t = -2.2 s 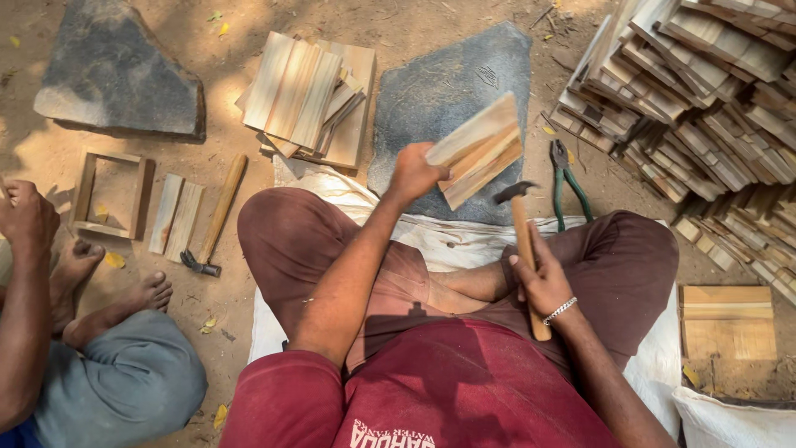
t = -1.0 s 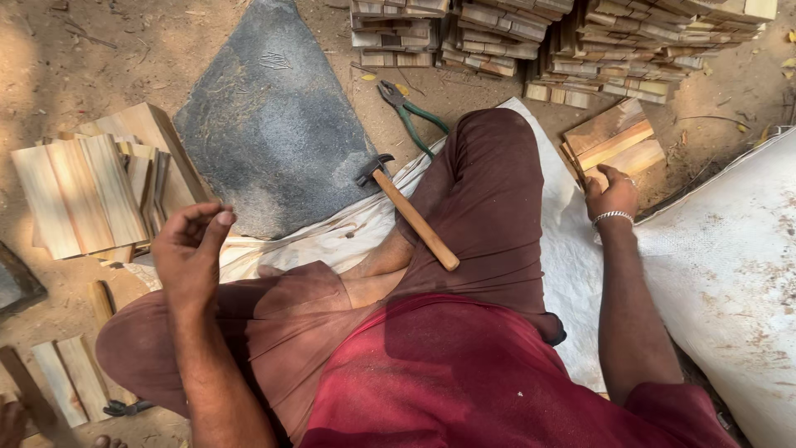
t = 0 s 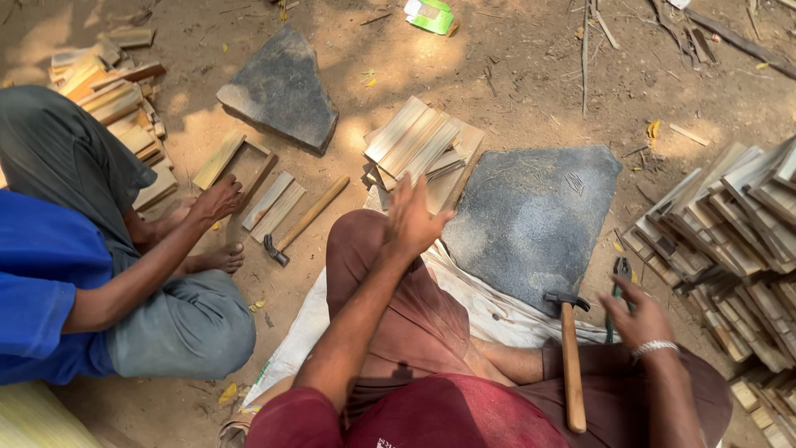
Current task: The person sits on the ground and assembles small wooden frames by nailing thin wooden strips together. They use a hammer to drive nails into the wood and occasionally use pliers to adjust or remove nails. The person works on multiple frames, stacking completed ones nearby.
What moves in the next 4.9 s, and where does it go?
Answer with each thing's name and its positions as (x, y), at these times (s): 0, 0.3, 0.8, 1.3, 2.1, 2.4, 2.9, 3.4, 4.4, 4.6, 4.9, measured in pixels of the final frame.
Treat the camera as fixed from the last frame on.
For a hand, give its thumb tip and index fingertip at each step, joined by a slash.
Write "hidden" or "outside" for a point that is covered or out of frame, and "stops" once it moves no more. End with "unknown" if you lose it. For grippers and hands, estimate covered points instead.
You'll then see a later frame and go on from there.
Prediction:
claw hammer with wooden handle: (570, 355) (570, 355) (570, 355) (570, 355) (570, 355) (570, 355) (569, 342) (579, 344) (595, 321) (605, 304) (578, 291)
pale wooden strip: (429, 152) (429, 152) (429, 153) (524, 220) (534, 234) (534, 237) (549, 238) stops
wooden strip with orange edge: (412, 141) (412, 141) (415, 138) (525, 199) (540, 212) stops
whitish wooden strip: (394, 128) (394, 128) (399, 123) (525, 175) (545, 191) stops
left hand: (451, 214)/(417, 173) (438, 169)/(380, 149) (434, 165)/(385, 146) (508, 228)/(490, 176) (501, 233)/(499, 216) (500, 233)/(498, 214) (539, 187)/(536, 175) (584, 178)/(588, 179) (539, 216)/(541, 217) (542, 225)/(542, 225) (540, 225)/(540, 226)
right hand: (598, 294)/(615, 279) (483, 181)/(483, 158) (433, 133)/(433, 98) (537, 215)/(564, 185) (557, 256)/(586, 231) (558, 255)/(580, 234) (562, 313)/(598, 272) (575, 314)/(604, 284) (583, 308)/(600, 288) (591, 301)/(615, 278) (568, 287)/(596, 258)

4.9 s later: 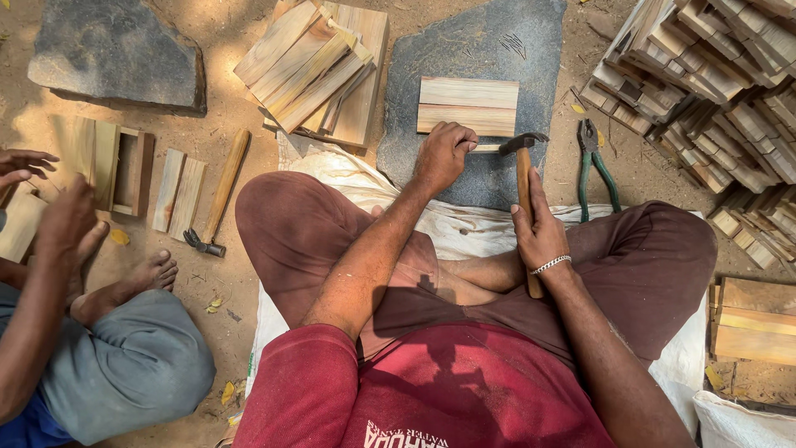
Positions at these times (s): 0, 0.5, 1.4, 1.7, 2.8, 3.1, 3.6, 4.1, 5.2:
claw hammer with wooden handle: (526, 205) (526, 205) (525, 188) (518, 188) (526, 184) (521, 175) (518, 161) (517, 154) (571, 63)
pale wooden strip: (483, 147) (482, 149) (482, 143) (479, 146) (472, 169) (474, 169) (466, 173) (466, 172) (480, 176)
wooden strip with orange edge: (468, 121) (468, 121) (468, 121) (468, 121) (468, 121) (463, 126) (466, 141) stops
left hand: (470, 142)/(471, 144) (471, 142)/(471, 144) (472, 145)/(473, 146) (468, 146)/(470, 147) (461, 176)/(460, 156) (464, 167)/(455, 144) (437, 164)/(428, 145) (436, 163)/(428, 144) (461, 187)/(464, 161)
right hand: (513, 208)/(537, 167) (513, 208)/(537, 168) (513, 205)/(530, 168) (514, 206)/(527, 166) (517, 200)/(539, 157) (509, 188)/(521, 179) (500, 172)/(520, 158) (500, 170)/(522, 156) (559, 91)/(570, 75)

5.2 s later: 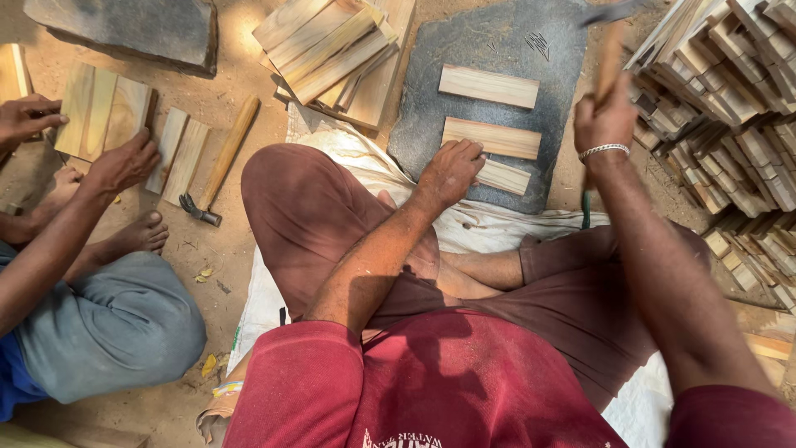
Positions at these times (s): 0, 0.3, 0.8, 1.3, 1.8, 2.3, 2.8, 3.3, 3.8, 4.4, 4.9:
claw hammer with wooden handle: (607, 72) (601, 69) (589, 209) (561, 157) (676, 135) (555, 163) (596, 180) (589, 188) (561, 191) (580, 198) (539, 189)
pale wooden strip: (495, 175) (492, 180) (510, 169) (512, 135) (517, 124) (508, 127) (508, 137) (514, 142) (503, 152) (502, 167) hidden
wooden strip with orange edge: (493, 138) (493, 138) (513, 150) (515, 123) (513, 130) (508, 117) (488, 137) (510, 130) (505, 143) (505, 154) (497, 143)
left hand: (476, 185)/(483, 159) (474, 183)/(481, 164) (485, 179)/(487, 141) (473, 117)/(485, 111) (476, 122)/(483, 115) (474, 120)/(482, 114) (491, 133)/(488, 122) (488, 139)/(480, 130) (453, 156)/(472, 137) (462, 156)/(474, 147) (465, 147)/(476, 140)
right hand: (590, 99)/(602, 83) (590, 92)/(604, 78) (565, 211)/(575, 195) (558, 183)/(578, 133) (609, 175)/(666, 137) (551, 196)/(570, 149) (564, 209)/(614, 161) (566, 214)/(613, 167) (542, 213)/(577, 176) (556, 221)/(601, 186) (524, 219)/(553, 177)

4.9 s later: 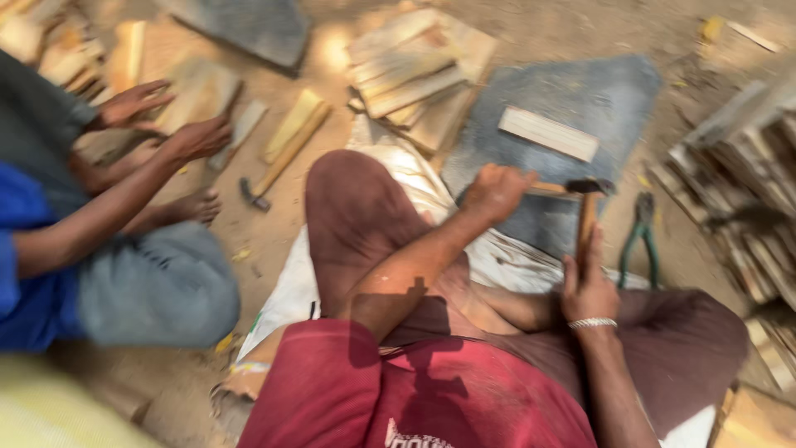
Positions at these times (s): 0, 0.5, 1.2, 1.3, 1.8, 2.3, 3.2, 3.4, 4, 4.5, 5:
claw hammer with wooden handle: (585, 239) (584, 247) (576, 241) (576, 240) (579, 239) (576, 242) (583, 246) (603, 246) (604, 245) (580, 241) (581, 234)
left hand: (517, 187)/(529, 182) (553, 184)/(541, 173) (606, 109)/(611, 110) (605, 109)/(613, 107) (594, 99)/(593, 96) (552, 177)/(554, 175) (555, 188)/(553, 187) (553, 188)/(553, 187) (547, 184)/(550, 184) (546, 187)/(548, 184) (537, 190)/(545, 173)
right hand: (565, 265)/(601, 231) (566, 269)/(602, 233) (558, 266)/(593, 232) (559, 266)/(595, 231) (559, 266)/(595, 230) (558, 264)/(594, 229) (565, 265)/(600, 229) (586, 262)/(627, 229) (588, 261)/(624, 225) (572, 273)/(593, 232) (576, 273)/(600, 234)

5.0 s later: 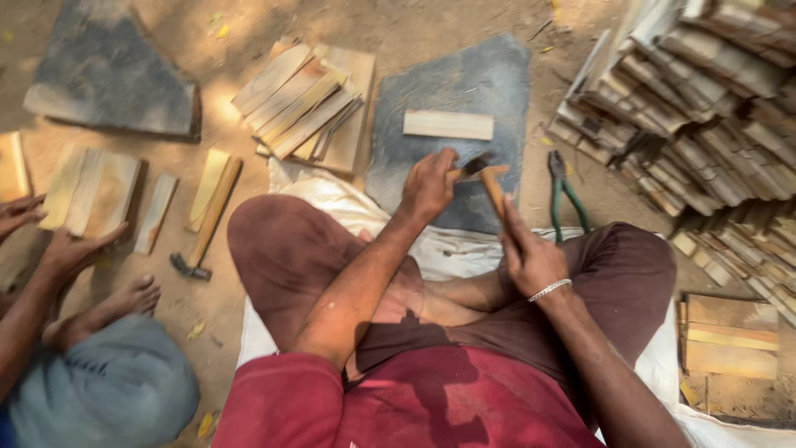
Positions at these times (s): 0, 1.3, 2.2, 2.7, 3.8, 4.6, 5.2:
claw hammer with wooden handle: (501, 209) (508, 219) (516, 171) (505, 171) (517, 133) (538, 204) (600, 230)
pale wooden strip: hidden hidden (460, 211) (460, 213) (460, 209) (473, 192) (467, 192)
wooden strip with orange edge: (468, 173) (473, 184) (460, 187) (461, 189) (467, 186) (478, 180) (474, 183)
whitish wooden strip: (448, 124) (448, 124) (448, 124) (448, 124) (454, 155) (472, 176) (464, 180)
left hand: (454, 179)/(454, 162) (453, 179)/(453, 160) (432, 176)/(422, 152) (432, 177)/(419, 158) (448, 223)/(447, 168) (427, 184)/(434, 175) (420, 184)/(432, 179)
right hand: (509, 246)/(517, 204) (506, 236)/(523, 195) (495, 188)/(513, 176) (490, 191)/(509, 176) (535, 153)/(536, 143) (532, 206)/(539, 199) (549, 237)/(562, 233)

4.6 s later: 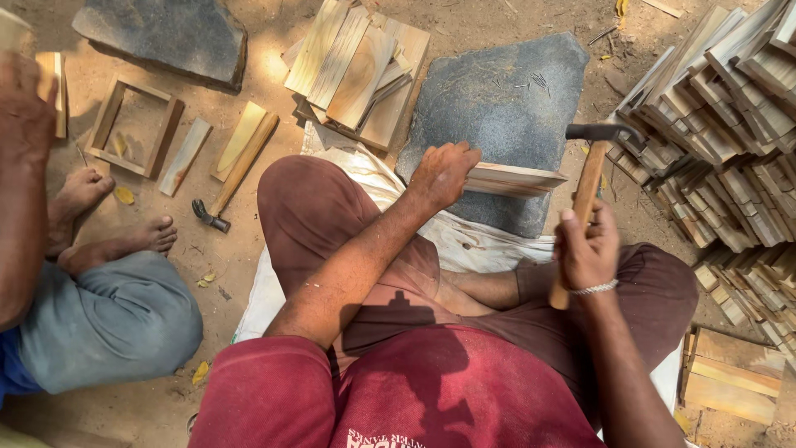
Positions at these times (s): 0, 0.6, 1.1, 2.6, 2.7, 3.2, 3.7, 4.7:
claw hammer with wooden handle: (583, 205) (654, 241) (622, 256) (641, 264) (672, 275) (572, 241) (498, 257) (498, 257)
pale wooden strip: (507, 188) (502, 188) (565, 186) (601, 189) (595, 183) (532, 169) (683, 265) (767, 408)
wooden strip with orange edge: (510, 179) (504, 180) (569, 179) (604, 183) (600, 177) (533, 161) (651, 237) (769, 385)
whitish wooden strip: (512, 171) (494, 172) (598, 171) (659, 176) (653, 172) (543, 151) (677, 212) outside
left hand: (463, 173)/(471, 165) (456, 172)/(469, 169) (562, 175)/(565, 167) (589, 179)/(598, 171) (560, 172)/(568, 162) (484, 171)/(492, 161) (540, 242)/(545, 226) (476, 160)/(475, 147)
right hand: (569, 210)/(576, 205) (582, 243)/(594, 241) (602, 262)/(600, 257) (621, 272)/(618, 273) (647, 285)/(644, 282) (552, 250)/(565, 260) (644, 271)/(709, 263) (706, 384)/(749, 382)

